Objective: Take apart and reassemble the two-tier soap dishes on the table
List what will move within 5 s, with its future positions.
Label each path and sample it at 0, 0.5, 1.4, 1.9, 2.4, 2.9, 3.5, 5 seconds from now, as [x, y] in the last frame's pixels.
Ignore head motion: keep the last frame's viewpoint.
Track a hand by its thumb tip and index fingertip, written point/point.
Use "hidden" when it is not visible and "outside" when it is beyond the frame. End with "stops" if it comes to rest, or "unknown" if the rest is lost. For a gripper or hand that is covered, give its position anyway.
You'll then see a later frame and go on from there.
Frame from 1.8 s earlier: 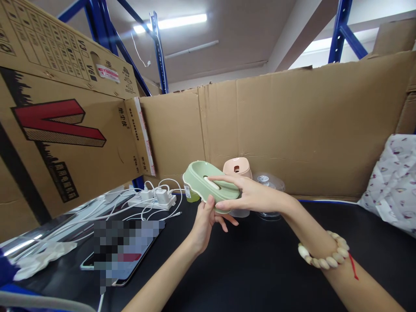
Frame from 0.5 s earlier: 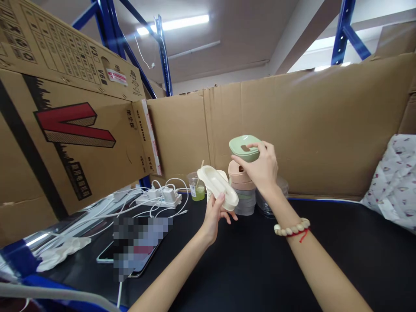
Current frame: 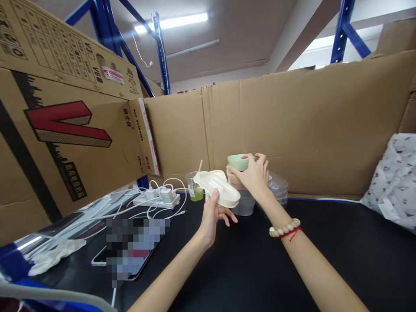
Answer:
green slotted soap dish tray: [239, 161] [242, 162] [242, 162] [242, 162] [243, 163] [241, 162] [252, 140] [202, 165]
cream soap dish base: [217, 187] [213, 179] [214, 181] [215, 181] [215, 180] [215, 178] [216, 178] [203, 187]
left hand: [221, 189]/[227, 194] [204, 177]/[212, 190] [215, 185]/[205, 182] [210, 189]/[204, 182] [208, 191]/[211, 187] [211, 191]/[211, 185] [215, 193]/[213, 181] [196, 179]/[199, 170]
right hand: [229, 167]/[241, 159] [239, 152]/[249, 145] [260, 144]/[260, 143] [259, 147]/[258, 146] [242, 165]/[244, 156] [236, 168]/[238, 162] [247, 150]/[250, 145] [205, 186]/[210, 177]

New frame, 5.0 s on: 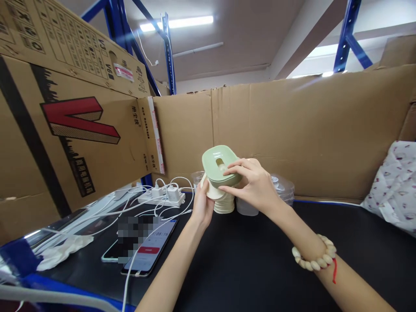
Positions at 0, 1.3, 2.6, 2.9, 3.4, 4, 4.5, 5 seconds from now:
green slotted soap dish tray: [220, 165] [245, 218] [264, 234] [265, 236] [260, 241] [242, 237] [238, 234] [239, 233]
cream soap dish base: [214, 186] [244, 215] [264, 233] [265, 234] [259, 239] [242, 236] [240, 235] [239, 234]
clear plastic soap dish lid: [280, 184] [280, 184] [270, 186] [276, 182] [302, 191] [247, 216] [239, 226] [238, 227]
left hand: [208, 178]/[210, 169] [243, 196]/[242, 200] [256, 225]/[255, 218] [255, 221]/[253, 215] [239, 218]/[238, 216] [221, 206]/[219, 223] [230, 209]/[219, 224] [232, 211]/[221, 232]
right hand: [221, 185]/[226, 177] [248, 202]/[250, 212] [266, 196]/[274, 190] [271, 193]/[282, 186] [311, 192]/[320, 189] [256, 223]/[257, 209] [253, 247]/[244, 221] [247, 252]/[244, 223]

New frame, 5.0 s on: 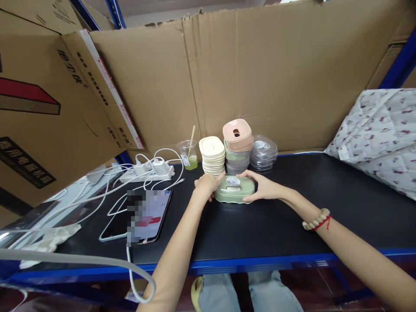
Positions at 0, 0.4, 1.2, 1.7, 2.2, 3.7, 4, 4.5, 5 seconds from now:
green slotted soap dish tray: [234, 189] [259, 194] [299, 164] [309, 165] stops
cream soap dish base: [233, 190] [258, 194] hidden hidden hidden hidden hidden hidden hidden
clear plastic soap dish lid: [234, 184] [260, 187] [301, 160] [309, 159] stops
pink slotted soap dish tray: [237, 133] [237, 133] [237, 133] [237, 133] [239, 129] [232, 140] [226, 146] [237, 158] [234, 160]
cream soap dish base: [211, 146] [211, 146] [211, 146] [211, 146] [211, 139] [213, 149] [222, 150] [236, 158] [234, 160]
left hand: [225, 173]/[216, 192] [219, 171]/[214, 189] [213, 162]/[207, 151] [208, 159]/[211, 155] [211, 158]/[212, 153] [218, 147]/[221, 141] [223, 147]/[221, 148] [228, 157]/[230, 157] [230, 155]/[224, 165]
right hand: [243, 202]/[237, 180] [276, 207]/[265, 183] [290, 161]/[301, 156] [244, 146]/[243, 133] [240, 147]/[240, 141] [239, 162]/[242, 153] [234, 167]/[236, 158] [242, 156]/[239, 149] [237, 161]/[238, 158]

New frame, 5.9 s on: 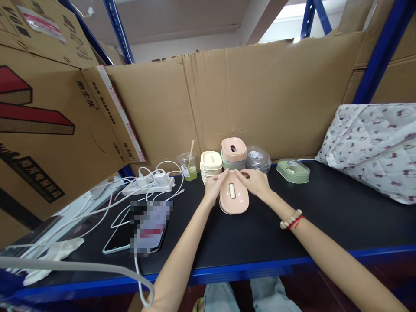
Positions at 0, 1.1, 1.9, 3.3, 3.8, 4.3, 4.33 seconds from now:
pink slotted soap dish tray: [233, 192] [244, 187] [231, 168] [237, 168] [236, 170] [235, 174] [234, 174]
cream soap dish base: [232, 191] [243, 185] [231, 169] [234, 167] [233, 169] [232, 174] [232, 174]
clear plastic soap dish lid: [257, 156] [266, 149] [232, 161] [238, 163] [237, 166] [234, 172] [234, 172]
left hand: [229, 170]/[226, 181] [228, 181]/[235, 177] [211, 161]/[221, 159] [221, 164]/[220, 160] stops
right hand: [234, 170]/[236, 178] [262, 156]/[269, 149] [240, 176]/[242, 159] [247, 157]/[247, 154] [248, 158]/[246, 155] [241, 165]/[241, 157] [240, 166]/[241, 157]

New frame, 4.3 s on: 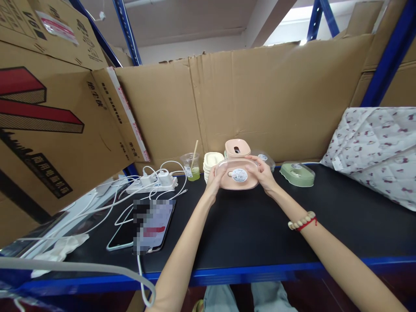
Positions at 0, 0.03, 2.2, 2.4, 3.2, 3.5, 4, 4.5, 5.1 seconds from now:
pink slotted soap dish tray: [239, 175] [238, 175] hidden hidden [324, 172] stops
clear plastic soap dish lid: [239, 173] [238, 173] hidden hidden [324, 167] stops
left hand: [226, 164]/[224, 162] [227, 164]/[225, 162] [213, 167]/[226, 167] [214, 168]/[225, 169] [219, 172]/[220, 172] [214, 172]/[214, 163] [212, 171]/[213, 169] [210, 170]/[208, 167] [211, 174]/[209, 170]

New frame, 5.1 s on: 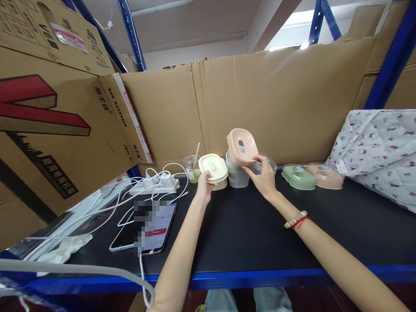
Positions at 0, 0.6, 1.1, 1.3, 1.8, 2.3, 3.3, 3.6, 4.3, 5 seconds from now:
pink slotted soap dish tray: [242, 146] [221, 165] [226, 170] [235, 178] [234, 182] [233, 188] [234, 202] [239, 201] [229, 178] [231, 174]
cream soap dish base: [213, 167] [219, 174] [225, 170] [234, 177] [233, 181] [232, 187] [234, 200] [238, 200] [228, 177] [231, 175]
clear plastic soap dish lid: [267, 163] [267, 163] [267, 163] [267, 163] [267, 163] [267, 163] [264, 164] [264, 164] [271, 155] [234, 168]
left hand: [212, 176]/[210, 172] [211, 164]/[219, 163] [216, 167]/[220, 164] [226, 172]/[228, 170] [230, 168]/[229, 169] [229, 168]/[229, 169] [234, 180]/[233, 185] [233, 181]/[235, 184] [212, 168]/[221, 165] [210, 162]/[223, 162]
right hand: [244, 166]/[251, 159] [233, 181]/[232, 172] [238, 176]/[241, 162] [241, 172]/[241, 167] [238, 175]/[240, 170] [236, 177]/[235, 173] [258, 172]/[264, 164] [258, 171]/[265, 164] [268, 159]/[275, 153] [238, 188]/[237, 170]

